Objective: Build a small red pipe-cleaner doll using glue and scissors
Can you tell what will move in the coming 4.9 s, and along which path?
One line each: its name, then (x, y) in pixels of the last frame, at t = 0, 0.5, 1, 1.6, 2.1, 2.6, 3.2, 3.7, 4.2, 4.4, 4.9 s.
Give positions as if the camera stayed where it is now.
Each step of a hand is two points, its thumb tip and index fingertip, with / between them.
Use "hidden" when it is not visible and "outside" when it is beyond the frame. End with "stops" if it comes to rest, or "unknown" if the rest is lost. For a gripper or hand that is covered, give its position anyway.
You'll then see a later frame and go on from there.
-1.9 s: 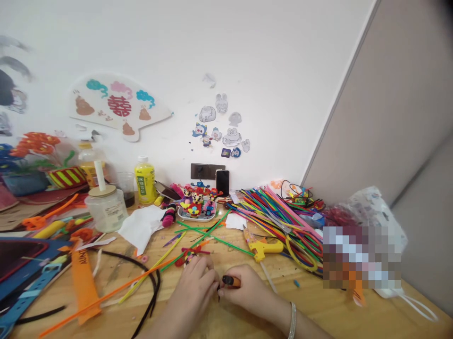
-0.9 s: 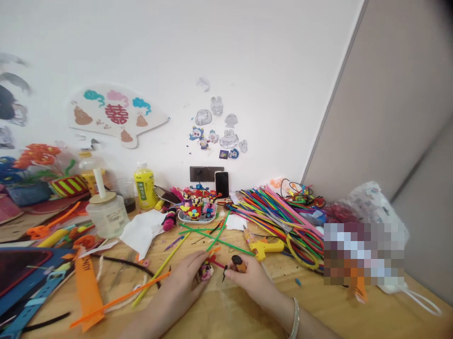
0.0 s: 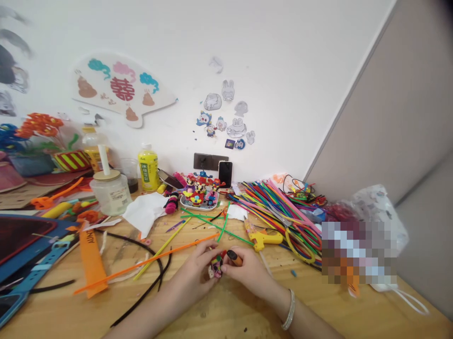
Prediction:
small red pipe-cleaner doll: (216, 266) (216, 265) (214, 259) (216, 260) (219, 258) (216, 255) (209, 264) stops
orange lighter: (234, 258) (235, 258) (233, 260) (235, 262) (235, 261) (241, 251) (236, 253) stops
scissors with red and yellow handles: (287, 223) (287, 223) (287, 223) (287, 223) (287, 223) (287, 223) (291, 226) (287, 221) (238, 241) (235, 244) (234, 246)
short black pipe-cleaner piece: hidden hidden (221, 270) (220, 276) (220, 278) hidden hidden (202, 238) (189, 228) (192, 231) hidden
left hand: (215, 272)/(226, 254) (217, 272)/(226, 256) (212, 264)/(218, 250) (218, 265)/(220, 269) (219, 266)/(222, 274) (207, 277)/(218, 273) (204, 247)/(203, 258) (200, 238)/(197, 247) (188, 231)/(187, 238) (189, 232)/(190, 240) (197, 237)/(196, 255)
right hand: (223, 269)/(225, 270) (222, 270)/(224, 271) (224, 270)/(228, 272) (220, 276)/(223, 278) (221, 276)/(223, 277) (240, 258)/(234, 255) (295, 232)/(294, 222) (293, 229)/(290, 215) (246, 255)/(240, 229) (238, 263)/(236, 233) (233, 266)/(233, 234)

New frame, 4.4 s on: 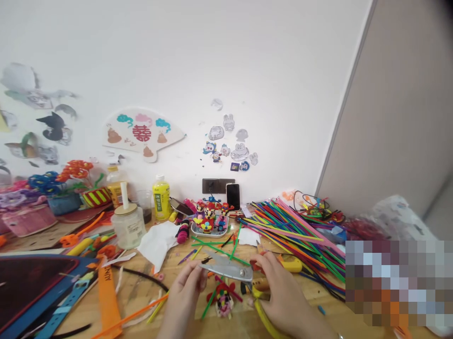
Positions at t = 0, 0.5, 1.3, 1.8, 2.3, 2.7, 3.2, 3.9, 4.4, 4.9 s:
scissors with red and yellow handles: (251, 274) (249, 277) (248, 277) (247, 279) (247, 277) (244, 283) (244, 285) (258, 267) (258, 268) (261, 273)
left hand: (203, 263)/(204, 271) (211, 268)/(212, 289) (215, 272)/(214, 290) (217, 271)/(217, 289) (209, 269)/(208, 264) (211, 275)/(215, 276) (209, 277)/(213, 281) (206, 258)/(201, 270) (213, 268)/(206, 280) (226, 287)/(219, 302)
right hand: (256, 297)/(251, 261) (251, 302)/(247, 263) (249, 302)/(246, 259) (249, 304)/(245, 263) (256, 294)/(248, 261) (249, 296)/(242, 265) (249, 297)/(243, 268) (267, 280)/(260, 258) (260, 282)/(254, 261) (273, 287)/(261, 271)

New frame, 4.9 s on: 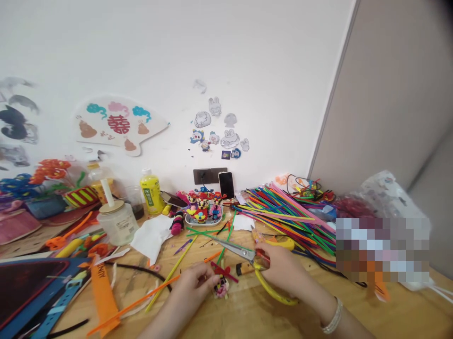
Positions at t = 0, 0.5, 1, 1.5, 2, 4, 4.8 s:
small red pipe-cleaner doll: (221, 282) (220, 282) (225, 282) (231, 288) (228, 282) (220, 268) (220, 268)
scissors with red and yellow handles: (254, 256) (246, 316) (244, 321) stops
yellow hot glue gun: (275, 245) (275, 245) (268, 247) (270, 236) (280, 224) (259, 251) (263, 249)
left hand: (219, 273)/(213, 287) (212, 260)/(209, 271) (222, 284)/(222, 297) (225, 300)/(226, 309) (224, 288)/(223, 298) (219, 269)/(216, 283) (219, 269)/(214, 283)
right hand: (265, 268)/(254, 255) (265, 327)/(256, 312) (283, 245)/(269, 235) (277, 241)/(270, 236) (271, 229)/(268, 228) (257, 256)/(261, 261) (259, 253)/(258, 253)

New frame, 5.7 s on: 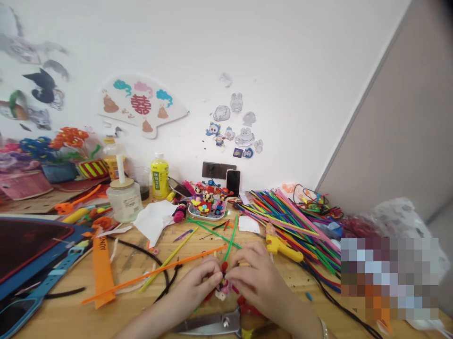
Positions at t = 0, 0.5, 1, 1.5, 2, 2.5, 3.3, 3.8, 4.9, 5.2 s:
small red pipe-cleaner doll: (223, 284) (221, 301) (220, 298) (224, 282) (228, 275) (230, 276) stops
left hand: (225, 273)/(216, 293) (227, 280)/(226, 290) (226, 273)/(224, 288) (233, 286)/(221, 285) (225, 285)/(222, 287) (225, 286)/(223, 288) (224, 287)/(223, 288) (225, 286)/(223, 288) (223, 289)/(221, 291) (223, 290)/(222, 291)
right hand: (232, 275)/(226, 282) (214, 288)/(221, 290) (213, 279)/(218, 283) (255, 252)/(256, 260) (241, 277)/(242, 272) (239, 277)/(241, 283) (239, 275)/(239, 281) (239, 277)/(240, 284) (239, 280)/(240, 290) (239, 280)/(239, 291)

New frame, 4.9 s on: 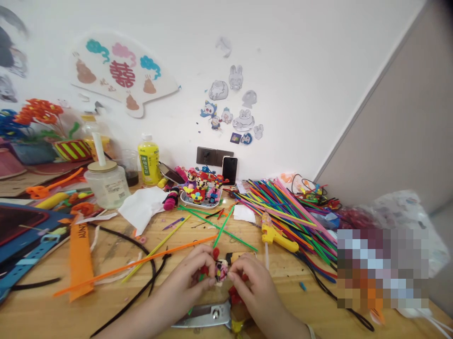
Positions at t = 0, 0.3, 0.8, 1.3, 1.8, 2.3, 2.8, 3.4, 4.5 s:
right hand: (231, 272)/(230, 282) (231, 272)/(230, 283) (230, 273)/(230, 284) (231, 272)/(228, 279) (231, 273)/(228, 282) (230, 274)/(228, 286) (231, 274)/(231, 289) (229, 272)/(236, 289) (227, 275)/(236, 295)

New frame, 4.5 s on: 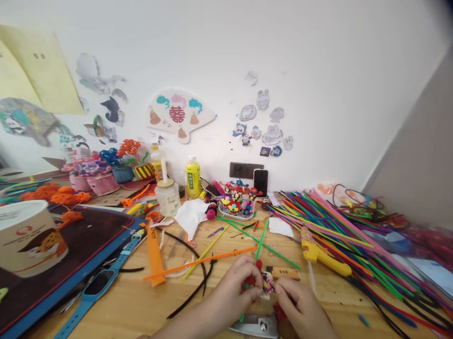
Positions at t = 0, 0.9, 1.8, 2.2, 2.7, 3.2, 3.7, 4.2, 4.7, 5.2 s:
small red pipe-cleaner doll: (267, 282) (267, 282) (267, 285) (267, 284) (266, 283) (266, 287) (267, 284) (275, 298) (263, 277) (253, 272)
left hand: (261, 293)/(263, 293) (262, 294)/(263, 292) (263, 300)/(264, 298) (260, 295)/(262, 294) (261, 290)/(262, 291) (259, 295)/(263, 298) (260, 292)/(263, 296) (273, 309)/(270, 312) (261, 286)/(260, 275) (247, 273)/(252, 265)
right hand: (273, 285)/(283, 307) (273, 284)/(283, 310) (274, 290)/(283, 310) (273, 287)/(283, 306) (273, 287)/(283, 307) (274, 295)/(285, 310) (274, 294)/(286, 312) (282, 267)/(268, 257) (274, 291)/(277, 295) (284, 271)/(279, 278)

